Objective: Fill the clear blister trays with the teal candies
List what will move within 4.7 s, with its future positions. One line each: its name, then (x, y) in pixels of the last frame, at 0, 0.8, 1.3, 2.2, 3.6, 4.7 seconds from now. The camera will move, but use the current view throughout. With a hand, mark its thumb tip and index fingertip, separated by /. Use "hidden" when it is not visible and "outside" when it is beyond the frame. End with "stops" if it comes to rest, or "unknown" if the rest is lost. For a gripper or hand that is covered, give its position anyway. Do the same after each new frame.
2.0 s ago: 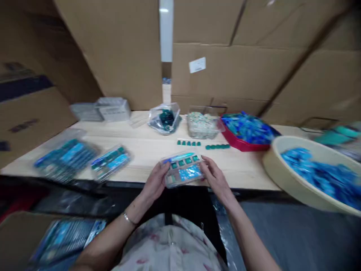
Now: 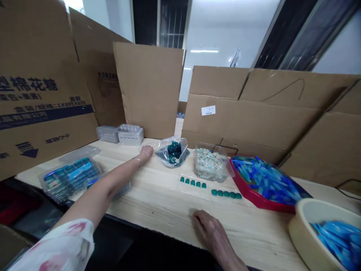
clear blister tray: (151, 145) (176, 176) (202, 220) (199, 187) (201, 196) (198, 181)
blue and teal tube: hidden hidden hidden hidden (206, 186) (196, 171)
left hand: (155, 153)/(153, 150) (161, 173)/(160, 175) (195, 198)/(198, 196) (190, 181)/(192, 181) (195, 192)/(198, 188) (188, 178)/(190, 175)
right hand: (197, 217)/(193, 220) (200, 184)/(202, 170) (214, 209)/(208, 196) unknown

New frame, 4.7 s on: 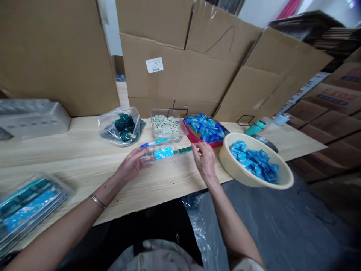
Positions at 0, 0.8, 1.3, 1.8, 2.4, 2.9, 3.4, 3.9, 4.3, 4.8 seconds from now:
clear blister tray: (158, 151) (160, 157) (153, 159) stops
blue and teal tube: (155, 142) (157, 145) (150, 148) stops
blue patterned sachet: (164, 154) (164, 160) (157, 162) stops
left hand: (147, 152)/(148, 148) (142, 152)/(146, 147) (138, 156)/(142, 153) stops
right hand: (191, 149)/(189, 150) (188, 140)/(183, 136) (175, 127)/(172, 129) (171, 124)/(169, 124) (169, 122)/(167, 124) (169, 123)/(167, 124) (168, 125)/(167, 126) (168, 126)/(167, 126) (169, 128)/(168, 128) (169, 129)/(167, 129)

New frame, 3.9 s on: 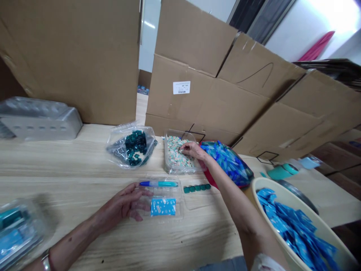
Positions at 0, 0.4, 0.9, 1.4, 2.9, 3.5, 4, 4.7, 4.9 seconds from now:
clear blister tray: (158, 201) (158, 201) (158, 202) (158, 202) (158, 204) (158, 203) (153, 195) stops
blue and teal tube: (159, 184) (158, 184) (158, 185) (158, 184) (158, 185) (158, 185) (153, 182) stops
small white-green packets: hidden hidden hidden hidden hidden (183, 154) (150, 204) (141, 207) (141, 206)
right hand: (182, 152)/(181, 151) (183, 154)/(181, 153) (182, 156)/(181, 154) (184, 158)/(182, 159) (183, 159)/(181, 158) (181, 158)/(181, 156) (152, 204)/(151, 197) (144, 204)/(140, 203) (145, 204)/(144, 205)

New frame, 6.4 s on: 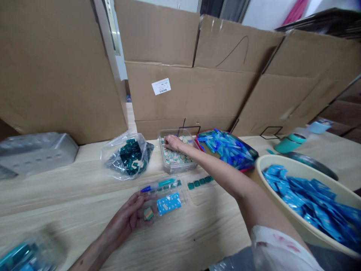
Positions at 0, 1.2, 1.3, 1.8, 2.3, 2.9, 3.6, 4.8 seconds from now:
clear blister tray: (162, 200) (159, 200) (158, 202) (158, 202) (155, 203) (177, 219) (174, 233) outside
blue and teal tube: (158, 185) (155, 189) (154, 191) (153, 189) (154, 188) (166, 206) hidden outside
blue patterned sachet: (169, 203) hidden hidden (165, 203) (163, 204) (184, 214) (183, 231) outside
small white-green packets: (148, 214) (144, 216) (144, 218) (144, 214) (138, 215) (166, 242) (160, 263) outside
clear insert with teal candies: (201, 182) (201, 182) (201, 182) (201, 182) (201, 182) (178, 187) (173, 208) outside
left hand: (145, 198)/(150, 191) (141, 201)/(147, 194) (141, 202)/(148, 195) (141, 199)/(148, 192) (138, 200)/(145, 190) (156, 220)/(157, 209) (135, 242)/(156, 225) outside
right hand: (165, 147)/(165, 145) (152, 226)/(146, 222) (153, 224)/(146, 222) (194, 177)/(193, 175) (209, 209)/(201, 209) (217, 221)/(214, 219) (199, 225)/(195, 200) outside/(26, 243)

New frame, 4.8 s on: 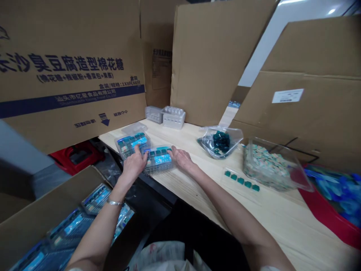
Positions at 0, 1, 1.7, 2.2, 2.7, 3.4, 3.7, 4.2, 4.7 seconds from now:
clear blister tray: hidden hidden (255, 130) (291, 195) (274, 214) (264, 196) (257, 195) (260, 197) (258, 199)
right hand: (167, 150)/(171, 149) (263, 219)/(254, 212) (299, 189)/(305, 178) (333, 221)/(340, 209) (318, 217)/(320, 202) (322, 194)/(317, 190) (285, 166)/(278, 164) (259, 165)/(256, 163) (254, 169)/(251, 160)

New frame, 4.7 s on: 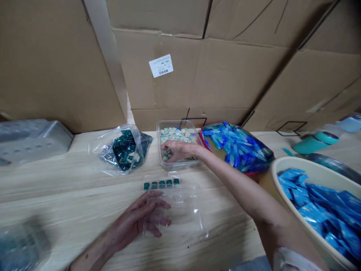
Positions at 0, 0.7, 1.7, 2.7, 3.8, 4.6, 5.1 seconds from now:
clear blister tray: (174, 213) (172, 211) (169, 205) (169, 207) stops
right hand: (168, 163)/(164, 153) (168, 162)/(164, 155) (185, 146)/(182, 144) (180, 148)/(181, 145) unknown

